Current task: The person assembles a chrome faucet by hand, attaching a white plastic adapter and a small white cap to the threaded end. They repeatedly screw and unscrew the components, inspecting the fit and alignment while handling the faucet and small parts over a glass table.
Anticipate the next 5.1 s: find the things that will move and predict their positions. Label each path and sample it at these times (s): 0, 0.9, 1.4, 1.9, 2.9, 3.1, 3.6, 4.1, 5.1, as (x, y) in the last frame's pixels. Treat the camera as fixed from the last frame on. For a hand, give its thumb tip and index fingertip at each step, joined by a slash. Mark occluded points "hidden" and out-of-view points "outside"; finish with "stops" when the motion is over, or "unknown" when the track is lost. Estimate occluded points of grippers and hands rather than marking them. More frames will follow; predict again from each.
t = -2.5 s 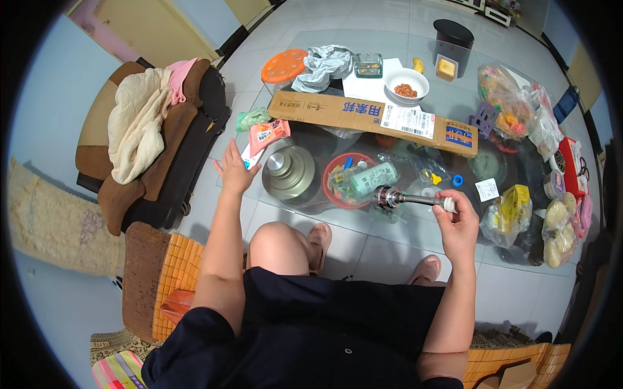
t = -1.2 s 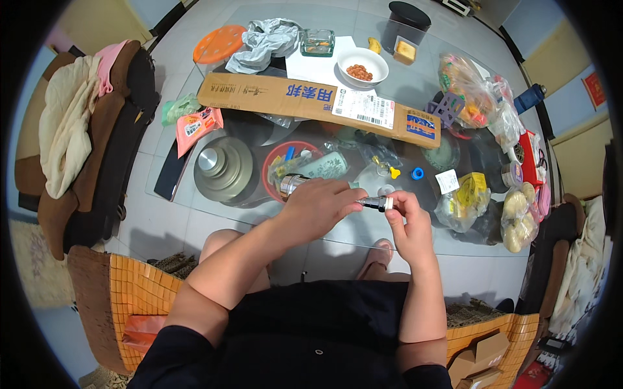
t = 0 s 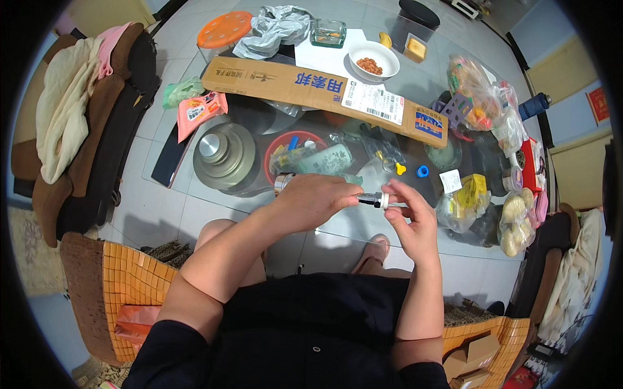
chrome faucet sprayer with flexible neck: (326, 193) (341, 202) (342, 200) (342, 196) (329, 188) stops
left hand: (356, 202)/(358, 194) (355, 202)/(353, 206) (355, 209)/(357, 197) (355, 205)/(356, 191) (360, 207)/(363, 193) (358, 205)/(364, 192) (357, 202)/(360, 188) stops
right hand: (383, 211)/(387, 192) (381, 219)/(383, 203) (383, 213)/(385, 197) (385, 213)/(388, 193) (387, 200)/(395, 206) (391, 197)/(392, 194) (383, 208)/(390, 192) (386, 208)/(391, 191) (382, 211)/(388, 194)

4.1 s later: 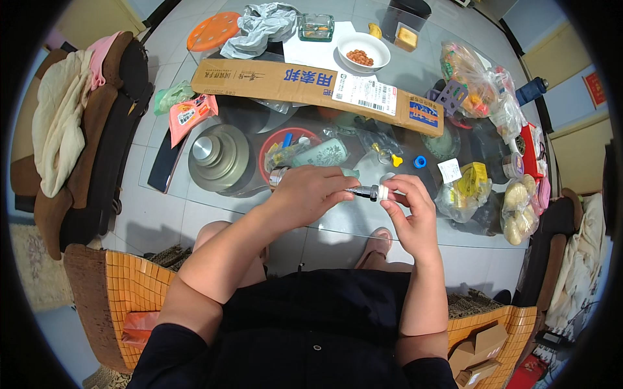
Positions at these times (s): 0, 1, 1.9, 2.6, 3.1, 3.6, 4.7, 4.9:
chrome faucet sprayer with flexible neck: (323, 185) (322, 186) (334, 200) (316, 186) (317, 191) (328, 197) (322, 192) (325, 197)
short white threaded adapter: (383, 194) (380, 195) (375, 204) (376, 199) (375, 202) stops
left hand: (352, 199)/(353, 185) (348, 199)/(353, 185) (345, 208)/(348, 204) (346, 200)/(351, 187) (352, 206)/(349, 198) (354, 204)/(353, 197) (357, 206)/(361, 193) (355, 205)/(355, 203)
right hand: (382, 202)/(387, 183) (378, 205)/(384, 188) (375, 213)/(379, 195) (375, 210)/(379, 192) (374, 212)/(379, 194) (380, 210)/(381, 193) stops

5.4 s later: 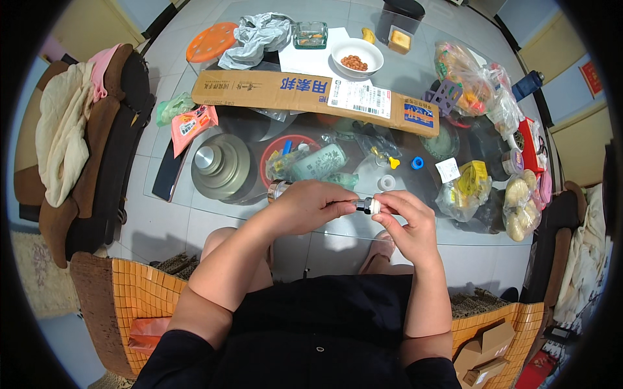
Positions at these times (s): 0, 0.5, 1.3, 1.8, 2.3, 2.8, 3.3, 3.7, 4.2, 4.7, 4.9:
chrome faucet sprayer with flexible neck: (319, 197) (317, 193) (318, 187) (315, 183) (318, 186) (319, 189) (343, 254) (342, 246) (344, 214) (345, 263) (340, 257)
short white threaded adapter: (375, 206) (377, 205) (382, 203) (381, 200) (380, 206) (385, 214) (392, 225) (393, 209) (389, 187) (395, 215) (389, 213)
left hand: (353, 209)/(354, 199) (355, 211)/(358, 199) (359, 211)/(363, 195) (357, 207)/(361, 191) (358, 212)/(361, 195) (362, 212)/(364, 194) (373, 233)/(374, 251) (380, 223)/(374, 232) (380, 209)/(370, 198) (377, 216)/(371, 251) (374, 215)/(366, 247)
right hand: (375, 217)/(379, 197) (376, 207)/(383, 204) (374, 207)/(384, 201) (371, 211)/(381, 195) (372, 213)/(384, 202) (378, 204)/(382, 215) (407, 230)/(363, 204) (409, 212)/(377, 206) (400, 192)/(378, 183) (418, 211)/(373, 204) (408, 207)/(380, 212)

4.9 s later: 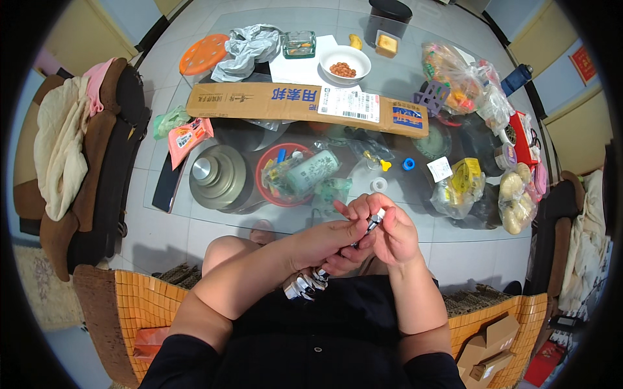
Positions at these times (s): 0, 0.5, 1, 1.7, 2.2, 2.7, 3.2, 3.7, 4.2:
chrome faucet sprayer with flexible neck: (335, 259) (340, 259) (336, 251) (306, 215) (302, 215) (308, 218) (313, 213) (317, 205) (300, 200)
short white threaded adapter: (380, 214) (389, 224) (383, 214) (336, 162) (332, 165) (343, 170) (355, 194) (369, 200) (364, 200)
translucent white plastic sleeve: (379, 185) (379, 185) (379, 185) (379, 185) (379, 185) (386, 178) (386, 189) (386, 197) (380, 200)
left hand: (366, 216)/(360, 248) (376, 236)/(367, 259) (373, 229)/(360, 244) (331, 182)/(342, 187) (325, 179)/(330, 187) (334, 186)/(339, 190) (341, 207)/(348, 196) (348, 212)/(350, 195) (341, 211)/(347, 192)
right hand: (398, 207)/(371, 214) (406, 223)/(368, 226) (401, 216)/(367, 215) (417, 170)/(416, 158) (380, 194)/(384, 170) (394, 182)/(381, 163) (398, 195)/(385, 166) (384, 211)/(386, 179) (375, 214)/(379, 187)

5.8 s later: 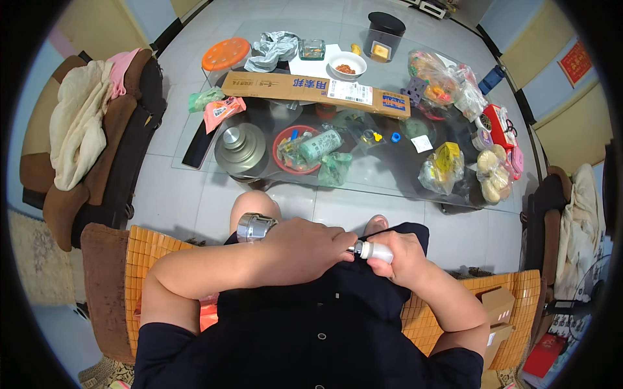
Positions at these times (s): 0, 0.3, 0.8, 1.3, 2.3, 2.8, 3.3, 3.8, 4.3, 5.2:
chrome faucet sprayer with flexible neck: (294, 237) (293, 248) (310, 248) (327, 245) (377, 249) (366, 247) (369, 239) (353, 238) (359, 225) (343, 184)
short white threaded adapter: (366, 250) (371, 256) (390, 251) (393, 235) (417, 234) (399, 228) (381, 222) (361, 215) (375, 207) (356, 142)
translucent white plastic sleeve: (382, 253) (387, 251) (408, 248) (415, 236) (449, 234) (416, 273) (418, 250) (427, 212) (406, 210) (386, 160)
small white cap insert: hidden hidden hidden hidden hidden (417, 272) (421, 249) (420, 220) (396, 215) (394, 162)
left hand: (344, 258)/(338, 245) (345, 263)/(350, 245) (370, 262)/(377, 240) (382, 252)/(379, 234) (407, 253)/(403, 243) (386, 256)/(398, 237) (385, 248)/(391, 232) (380, 243)/(381, 215) (391, 226)/(391, 201) (367, 154)/(367, 148)
right hand: (363, 263)/(374, 242) (380, 249)/(379, 249) (399, 247)/(399, 242) (426, 229)/(405, 200) (458, 246)/(440, 203) (385, 294)/(403, 247) (396, 267)/(425, 235) (446, 214)/(433, 209) (428, 215)/(414, 210) (383, 163)/(388, 160)

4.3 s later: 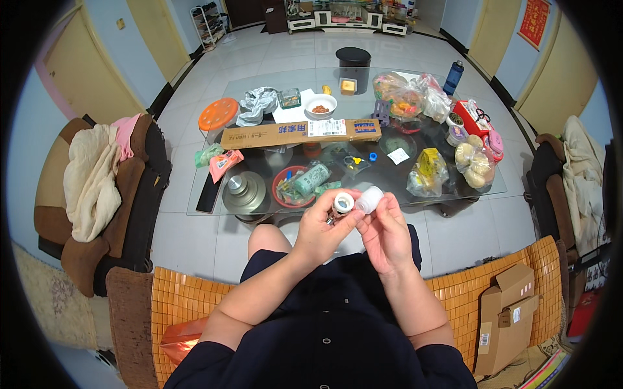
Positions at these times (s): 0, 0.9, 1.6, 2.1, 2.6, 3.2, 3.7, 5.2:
chrome faucet sprayer with flexible neck: (335, 218) (331, 202) (324, 186) (328, 191) (327, 190) (323, 190) (296, 183) (302, 175)
short white threaded adapter: (344, 202) (335, 166) (325, 157) (322, 156) (320, 156) (324, 158) (328, 168) (339, 168)
translucent white plastic sleeve: (369, 199) (363, 174) (341, 161) (341, 160) (338, 160) (327, 160) (320, 160) (318, 158)
small white cap insert: (363, 205) (371, 175) (371, 157) (361, 161) (356, 163) (358, 164) (361, 161) (344, 169)
left hand: (359, 214)/(355, 195) (345, 174)/(345, 170) (338, 162)/(339, 159) (332, 159)/(339, 163) (328, 157)/(334, 165) (335, 164)/(336, 167) (318, 174)/(319, 164) (327, 177)/(330, 166)
right hand: (388, 198)/(376, 198) (361, 179)/(366, 176) (376, 157)/(371, 156) (361, 166)/(361, 156) (352, 170)/(356, 155) (356, 170)/(357, 157) (368, 162)/(360, 157) (345, 176)/(343, 163)

